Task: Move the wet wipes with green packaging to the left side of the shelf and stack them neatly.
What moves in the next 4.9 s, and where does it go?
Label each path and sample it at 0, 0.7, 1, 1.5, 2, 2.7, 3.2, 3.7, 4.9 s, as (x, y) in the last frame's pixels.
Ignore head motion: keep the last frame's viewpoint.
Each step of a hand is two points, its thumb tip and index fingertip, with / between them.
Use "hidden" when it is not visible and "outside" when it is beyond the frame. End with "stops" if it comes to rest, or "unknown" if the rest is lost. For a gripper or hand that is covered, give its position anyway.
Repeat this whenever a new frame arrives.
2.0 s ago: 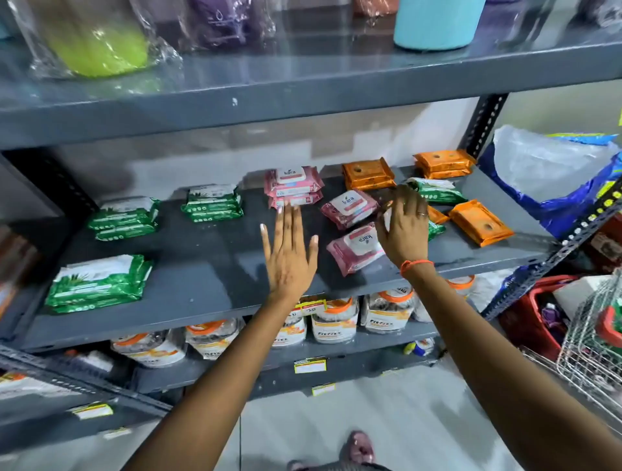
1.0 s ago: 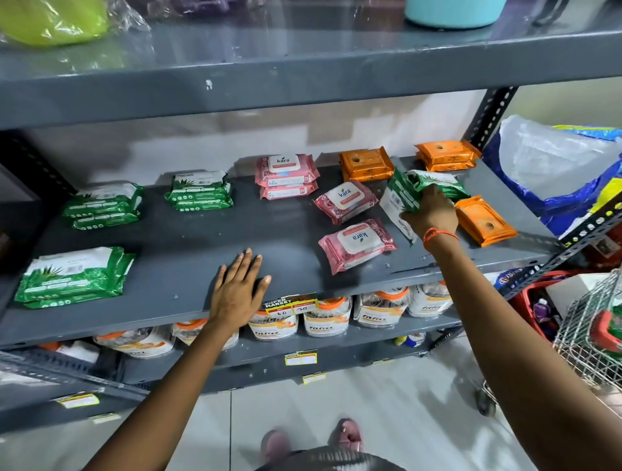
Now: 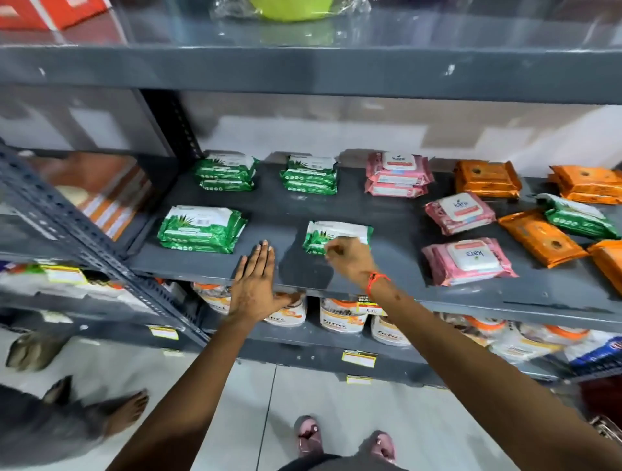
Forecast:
green wet wipes pack: (336, 236) (303, 242) (297, 239) (307, 241) (293, 244) stops
green wet wipes pack: (577, 217) (577, 217) (577, 217) (577, 217) (577, 217) (553, 213) (518, 193) (364, 224) (291, 235)
left hand: (303, 292)/(268, 247) (303, 295)/(260, 248) (302, 293)/(260, 249) (333, 282)/(288, 241) (442, 283)/(398, 258) (441, 280)/(396, 259) (442, 281)/(397, 256) (321, 269)/(290, 238) (288, 274)/(258, 253)
right hand: (329, 249)/(324, 256) (301, 260)/(301, 229) (296, 255)/(298, 226) (332, 247)/(332, 219) (493, 240)/(493, 224) (568, 233)/(565, 200) (535, 197)/(533, 173) (375, 237)/(362, 212) (294, 249)/(287, 221)

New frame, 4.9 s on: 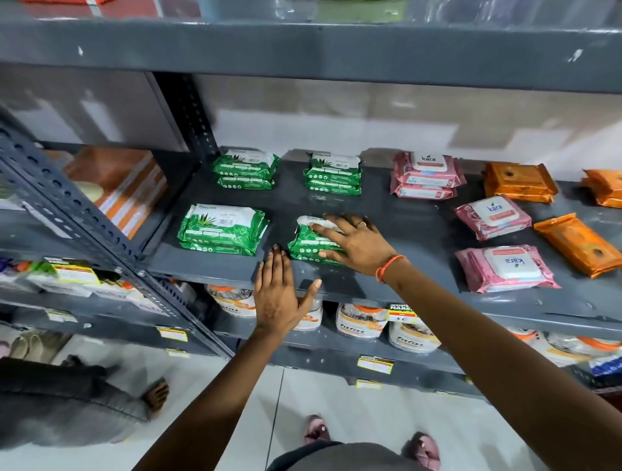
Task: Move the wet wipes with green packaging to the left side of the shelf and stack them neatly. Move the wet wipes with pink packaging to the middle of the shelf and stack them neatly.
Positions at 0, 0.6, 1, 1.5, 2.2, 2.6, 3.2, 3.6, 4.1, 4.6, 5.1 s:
green wet wipes pack: (309, 256) (331, 259) (329, 259) (336, 260) (328, 258) stops
green wet wipes pack: (319, 238) (332, 237) (331, 237) (336, 238) (330, 236) stops
pink wet wipes pack: (506, 268) (506, 268) (506, 268) (506, 268) (512, 273) (486, 268) (486, 259) (534, 273) stops
pink wet wipes pack: (493, 217) (493, 217) (493, 217) (493, 217) (493, 217) (493, 217) (493, 217) (505, 214) (483, 224) (444, 242) (445, 243)
left hand: (317, 280)/(282, 256) (306, 221)/(302, 222) (301, 218)/(306, 231) (309, 221)/(288, 217) (430, 288)/(395, 265) (417, 289)/(385, 273) (417, 293)/(386, 270) (419, 292)/(387, 270) (421, 293)/(388, 268) (418, 290)/(386, 272) (435, 267)/(403, 245)
right hand: (322, 253)/(314, 223) (359, 237)/(369, 228) (362, 249)/(375, 224) (371, 232)/(381, 219) (484, 294)/(492, 250) (446, 252)/(470, 235) (420, 278)/(433, 235) (467, 228)/(473, 195) (483, 242)/(492, 204) (439, 265)/(435, 215) (454, 240)/(459, 204)

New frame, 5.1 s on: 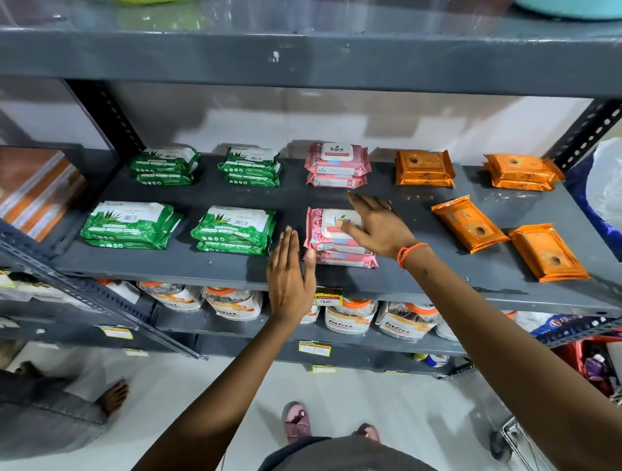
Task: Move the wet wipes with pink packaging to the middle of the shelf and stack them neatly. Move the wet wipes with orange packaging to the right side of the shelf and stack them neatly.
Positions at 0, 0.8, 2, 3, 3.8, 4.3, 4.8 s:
orange wet wipes pack: (469, 223) (469, 223) (478, 244) (535, 252) outside stops
orange wet wipes pack: (548, 252) (548, 252) (548, 252) (548, 252) (528, 246) (464, 244) (470, 243)
left hand: (310, 250)/(295, 232) (314, 228)/(318, 235) (425, 278)/(400, 256) (428, 278)/(399, 258) (441, 276)/(403, 251) (432, 278)/(401, 255) (430, 278)/(400, 256)
right hand: (338, 224)/(348, 191) (368, 225)/(375, 220) (464, 260)/(465, 220) (460, 268)/(453, 228) (514, 244)/(541, 221) (464, 270)/(469, 205) (460, 239)/(477, 209)

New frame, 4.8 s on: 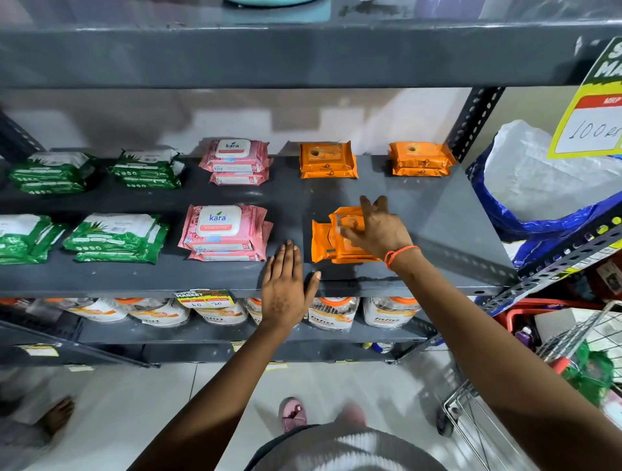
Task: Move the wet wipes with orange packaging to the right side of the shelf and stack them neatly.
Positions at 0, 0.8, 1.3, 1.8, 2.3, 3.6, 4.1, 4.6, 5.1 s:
pink wet wipes pack: (227, 254) (227, 254) (227, 254) (227, 254) (227, 254) (242, 253) (265, 250) stops
pink wet wipes pack: (224, 226) (224, 226) (224, 226) (224, 226) (224, 226) (233, 224) (250, 222) stops
orange wet wipes pack: (324, 243) (324, 243) (324, 243) (350, 249) (353, 249) (335, 252) stops
orange wet wipes pack: (355, 234) (344, 235) stops
left hand: (315, 272)/(293, 251) (316, 271)/(294, 250) (316, 271)/(294, 250) (324, 230)/(319, 225) (320, 226)/(320, 230) (186, 215)/(192, 234) (117, 209)/(120, 222) (91, 225)/(91, 224) (68, 216)/(61, 216)
right hand: (343, 231)/(363, 199) (336, 257)/(335, 214) (331, 259)/(329, 214) (367, 226)/(371, 221) (372, 225)/(373, 217) (241, 209)/(250, 219) (161, 202)/(189, 189) (133, 229)/(166, 222) (129, 220)/(152, 222)

